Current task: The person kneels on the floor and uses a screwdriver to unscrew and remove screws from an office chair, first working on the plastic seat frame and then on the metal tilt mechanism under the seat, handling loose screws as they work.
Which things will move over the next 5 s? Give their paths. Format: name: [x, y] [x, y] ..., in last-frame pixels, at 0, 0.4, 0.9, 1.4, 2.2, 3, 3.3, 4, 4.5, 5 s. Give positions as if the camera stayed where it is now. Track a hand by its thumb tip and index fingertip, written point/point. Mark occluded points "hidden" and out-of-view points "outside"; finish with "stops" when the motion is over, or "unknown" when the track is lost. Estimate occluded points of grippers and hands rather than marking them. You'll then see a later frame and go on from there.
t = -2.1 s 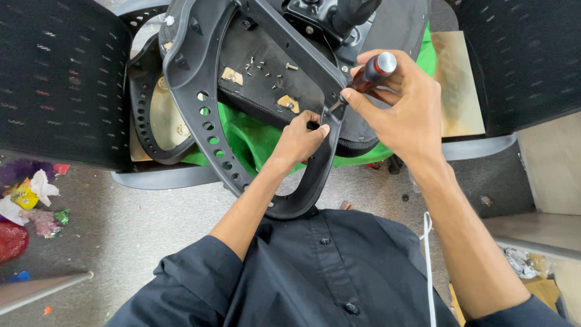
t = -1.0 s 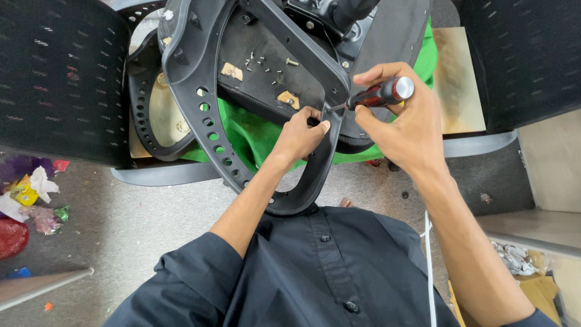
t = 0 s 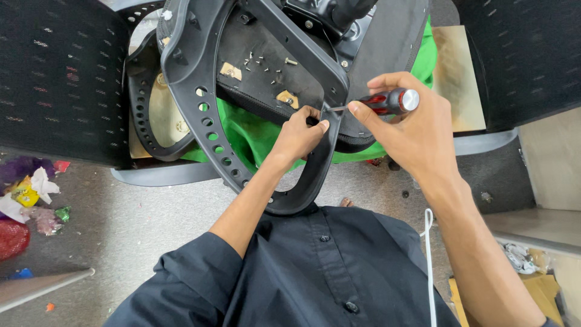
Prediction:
red and black screwdriver: [378, 104] [379, 110] [379, 111] [373, 112] [389, 100] [394, 109] [395, 109] [393, 110] [386, 113] [388, 99]
small metal screw: [327, 110] [326, 110] [326, 110] [326, 109] [330, 91] [335, 102] [334, 102] hidden hidden hidden
left hand: [326, 124]/[321, 120] [325, 124]/[320, 119] [325, 124]/[319, 120] [324, 123]/[320, 120] [336, 113]/[321, 100] [333, 102]/[333, 102] [325, 105]/[326, 101] [311, 87]/[305, 98] [261, 73]/[254, 77] [235, 93]/[225, 74]
right hand: [356, 109]/[376, 90] [363, 118]/[370, 102] [370, 107]/[378, 95] [371, 122]/[375, 89] [385, 102]/[396, 83] [390, 111]/[401, 91] [390, 111]/[403, 92] [390, 112]/[403, 93] [383, 114]/[396, 98] [388, 104]/[403, 91]

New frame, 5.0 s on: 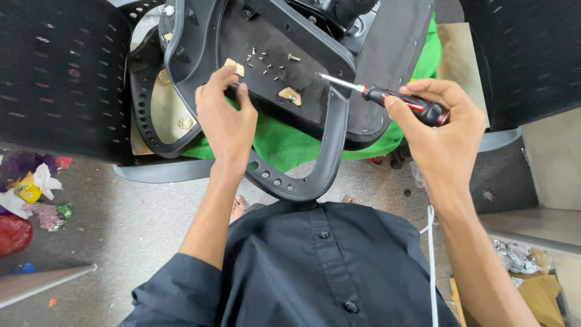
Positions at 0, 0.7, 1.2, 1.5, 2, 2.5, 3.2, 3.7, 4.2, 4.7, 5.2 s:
red and black screwdriver: [392, 98] [368, 121] [339, 177] [295, 211] [207, 241] [193, 233] [187, 223] [200, 203] [219, 180] [297, 153] [359, 86]
black plastic armrest frame with holes: [261, 93] [267, 96] [257, 100] [213, 125] [136, 159] [147, 165] [163, 144] [154, 116] stops
left hand: [241, 90]/[231, 71] [244, 130]/[237, 133] [240, 144]/[231, 141] [188, 166]/[180, 161] [98, 208]/[90, 204] [107, 195]/[108, 194] [147, 195]/[152, 199] [143, 180]/[131, 180] [189, 172]/[193, 165] [252, 158]/[250, 149] [306, 136]/[307, 121]
right hand: [392, 102]/[408, 90] [402, 120]/[388, 122] [352, 135]/[347, 140] [282, 164]/[291, 169] [196, 206]/[210, 210] [186, 201]/[194, 217] [187, 196]/[191, 204] [202, 177]/[209, 186] [215, 176]/[229, 166] [306, 145]/[312, 133] [378, 70]/[383, 62]

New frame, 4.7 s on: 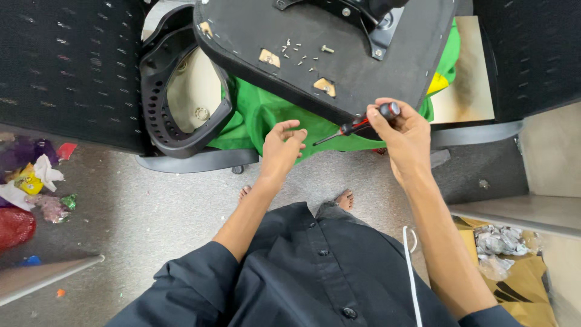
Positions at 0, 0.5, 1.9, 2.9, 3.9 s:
red and black screwdriver: [360, 124] [439, 50] outside [447, 3] outside
black chair seat with tilt mechanism: [329, 41] [329, 41] [344, 4] [339, 8] [351, 7]
left hand: [303, 132]/[297, 124] [363, 108]/[365, 92] [372, 76]/[374, 70] [373, 67]/[375, 62] [372, 64]/[374, 61]
right hand: [372, 114]/[377, 103] [465, 31]/[466, 24] outside outside outside

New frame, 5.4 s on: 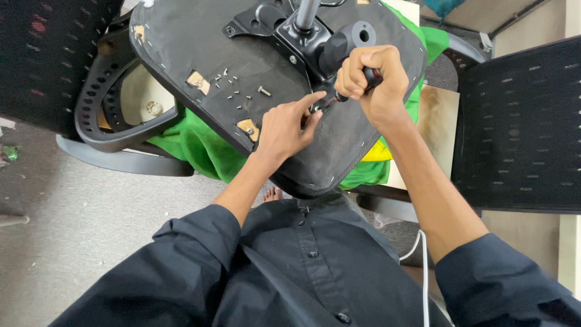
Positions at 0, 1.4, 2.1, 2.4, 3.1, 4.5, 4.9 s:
red and black screwdriver: [352, 89] [352, 83] [352, 83] [351, 79] [359, 77] [361, 66] [359, 70]
silver bolt: [313, 109] [319, 108] [316, 108] [325, 104] stops
left hand: [319, 117]/[322, 96] [310, 114]/[318, 92] [308, 110]/[317, 98] [321, 108]/[326, 102] [327, 108]/[322, 110] [327, 106]/[324, 105] [327, 106]/[324, 103]
right hand: [371, 56]/[369, 85] [349, 97]/[350, 74] [365, 102]/[340, 87] [351, 103]/[334, 77] [364, 90]/[348, 74] [354, 69]/[367, 51] [365, 82]/[356, 64]

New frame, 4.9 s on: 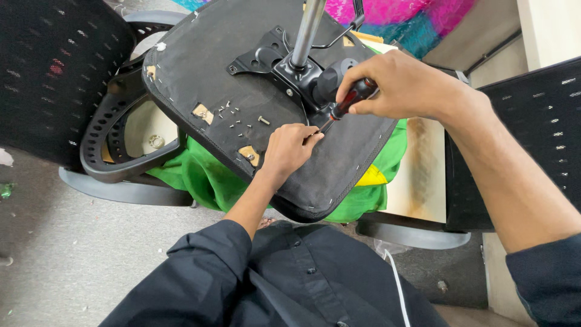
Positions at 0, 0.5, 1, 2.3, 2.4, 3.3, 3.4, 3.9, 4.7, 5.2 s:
red and black screwdriver: [347, 102] [351, 107] [345, 106] [346, 107] [347, 105] [345, 113] [345, 113] [345, 108] stops
left hand: [321, 135]/[318, 132] [321, 137]/[318, 133] [321, 134]/[319, 129] [322, 138]/[319, 126] [317, 133]/[318, 123] [302, 120]/[307, 114] stops
right hand: [353, 112]/[344, 98] [349, 110]/[360, 93] [348, 118]/[336, 98] [346, 116]/[343, 94] [347, 117]/[341, 97] [339, 101]/[361, 105] [343, 110]/[355, 104] [342, 123]/[339, 101] [339, 101]/[356, 107] [351, 120]/[344, 99]

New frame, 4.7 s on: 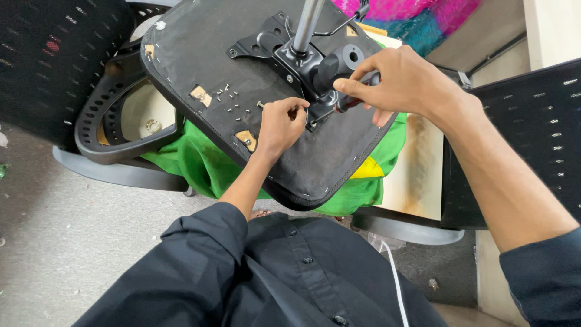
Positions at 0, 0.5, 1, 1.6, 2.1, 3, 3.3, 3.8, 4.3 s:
right hand: [342, 89]/[359, 96] [353, 109]/[347, 87] [350, 104]/[347, 80] [347, 102]/[345, 80] [342, 89]/[354, 86] [349, 97]/[349, 80] [344, 108]/[343, 76] [343, 100]/[343, 70] [347, 97]/[350, 90]

